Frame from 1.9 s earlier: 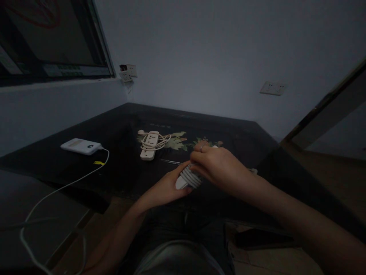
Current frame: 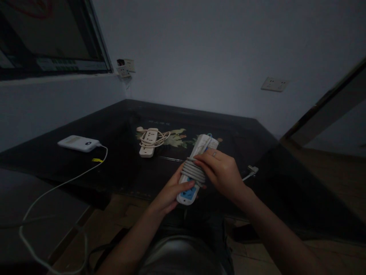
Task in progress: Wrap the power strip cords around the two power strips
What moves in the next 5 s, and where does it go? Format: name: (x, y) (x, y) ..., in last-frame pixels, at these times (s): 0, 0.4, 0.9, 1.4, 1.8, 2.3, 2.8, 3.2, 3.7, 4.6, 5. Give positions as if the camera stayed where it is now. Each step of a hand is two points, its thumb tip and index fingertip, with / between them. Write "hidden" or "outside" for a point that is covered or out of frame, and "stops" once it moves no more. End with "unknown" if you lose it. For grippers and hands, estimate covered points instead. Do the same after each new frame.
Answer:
white power strip with blue sockets: (196, 167) (200, 172) (189, 167) (204, 192) (212, 194) (202, 179) (195, 162) stops
left hand: (197, 183)/(193, 162) (197, 191)/(197, 166) (187, 183)/(187, 163) (179, 226)/(199, 179) (195, 215)/(207, 184) (194, 192)/(200, 165) (192, 180)/(188, 157) (191, 180)/(186, 158) (192, 180)/(186, 157) (192, 182)/(190, 155) (192, 182)/(188, 158)
right hand: (198, 160)/(193, 160) (201, 165)/(195, 165) (214, 176)/(210, 184) (214, 180)/(220, 184) (209, 166)/(214, 166) (204, 169)/(205, 172) (201, 164)/(193, 163) (200, 167)/(191, 163) (199, 166)/(191, 164) (202, 176)/(193, 171) (202, 175)/(195, 171)

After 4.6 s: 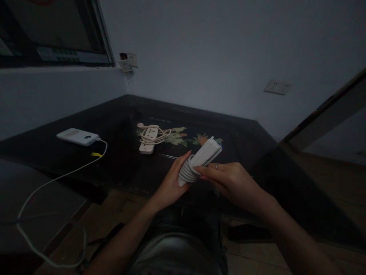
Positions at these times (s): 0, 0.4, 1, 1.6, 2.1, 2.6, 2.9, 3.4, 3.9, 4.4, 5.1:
white power strip with blue sockets: (196, 163) (194, 162) (193, 168) (189, 168) (182, 167) (209, 202) (208, 205) (198, 191) (196, 180) (195, 178) (199, 179)
left hand: (192, 181)/(191, 154) (192, 181)/(189, 157) (196, 187)/(186, 158) (190, 185)/(183, 157) (170, 186)/(185, 178) (186, 232)/(207, 189) (196, 230)/(208, 191) (198, 209)/(199, 174) (196, 202)/(189, 165) (197, 197)/(188, 163) (201, 199)/(190, 161)
right hand: (203, 176)/(194, 171) (203, 175)/(196, 170) (203, 171)/(199, 171) (208, 168)/(212, 178) (212, 185)/(211, 190) unknown

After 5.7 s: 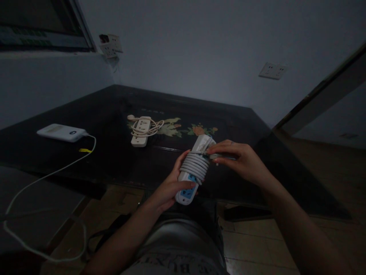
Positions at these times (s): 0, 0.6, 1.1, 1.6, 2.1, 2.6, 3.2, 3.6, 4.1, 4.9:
white power strip with blue sockets: (194, 167) (193, 166) (194, 166) (195, 164) (195, 165) (194, 164) (195, 169) (194, 167) (208, 166) (234, 141)
left hand: (198, 185)/(187, 151) (197, 183)/(184, 151) (200, 184)/(187, 152) (201, 182)/(189, 151) (198, 182)/(190, 153) (197, 180)/(190, 151) (197, 184)/(188, 155) (199, 178)/(186, 154) (211, 178)/(199, 154) (229, 152)/(235, 143)
right hand: (212, 160)/(206, 154) (209, 159)/(204, 155) (213, 163)/(207, 158) (214, 165)/(207, 159) (209, 166)/(204, 156) (208, 164)/(201, 155) (214, 165)/(207, 159) (216, 175)/(218, 160) (202, 185)/(219, 166) (234, 152)/(239, 141)

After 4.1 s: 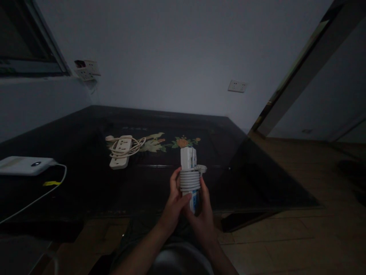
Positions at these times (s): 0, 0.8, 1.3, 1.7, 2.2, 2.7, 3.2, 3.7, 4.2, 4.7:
white power strip with blue sockets: (190, 179) (215, 149) (216, 150) (217, 151) (217, 150) (217, 151) stops
left hand: (191, 192)/(180, 169) (211, 161)/(215, 152) (213, 167)/(217, 156) (211, 169)/(218, 157) (212, 169)/(218, 156) (211, 168)/(217, 156) (211, 169)/(216, 156) (211, 169)/(216, 155) (210, 164)/(216, 154) (168, 138)/(173, 134)
right hand: (186, 200)/(201, 177) (216, 160)/(219, 149) (216, 158)/(219, 149) (217, 159)/(220, 151) (217, 159)/(223, 148) (216, 160)/(222, 149) (216, 160)/(221, 150) (216, 158)/(223, 148) (224, 156)/(227, 149) (227, 155)/(223, 152)

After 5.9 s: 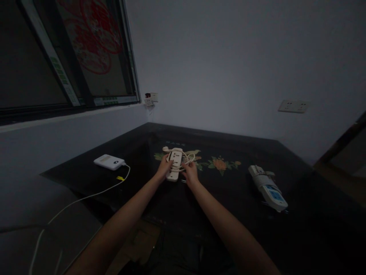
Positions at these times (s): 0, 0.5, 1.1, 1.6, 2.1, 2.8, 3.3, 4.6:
cream power strip with cord: (174, 163) (218, 182) (215, 191) stops
left hand: (172, 162)/(171, 154) (211, 179)/(212, 167) (206, 178)/(207, 179) (195, 165)/(196, 165) (200, 168)/(199, 168) (203, 168)/(202, 160) (204, 169)/(203, 160) (206, 170)/(205, 162)
right hand: (182, 163)/(187, 161) (229, 182)/(231, 175) (230, 183)/(228, 182) (236, 179)/(234, 186) (231, 181)/(234, 188) (230, 182)/(231, 186) (232, 181)/(231, 186) (234, 184)/(230, 186)

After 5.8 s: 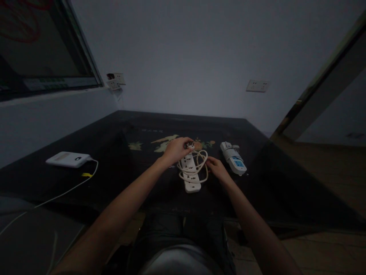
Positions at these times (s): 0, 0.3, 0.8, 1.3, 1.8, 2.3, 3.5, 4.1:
cream power strip with cord: (190, 170) (190, 173) (191, 174) (190, 172) (191, 172) (190, 173) (190, 170) (197, 163)
left hand: (192, 150)/(193, 143) (197, 156)/(198, 150) (200, 160)/(200, 156) (208, 152)/(205, 155) (206, 153)/(204, 154) (198, 149)/(200, 146) (160, 153)/(166, 147) (143, 146)/(136, 141)
right hand: (205, 163)/(201, 160) (204, 164)/(200, 160) (206, 164)/(200, 160) (205, 164)/(202, 160) (214, 163)/(214, 153) (226, 177)/(225, 170) (192, 186)/(199, 168) (200, 176)/(206, 161)

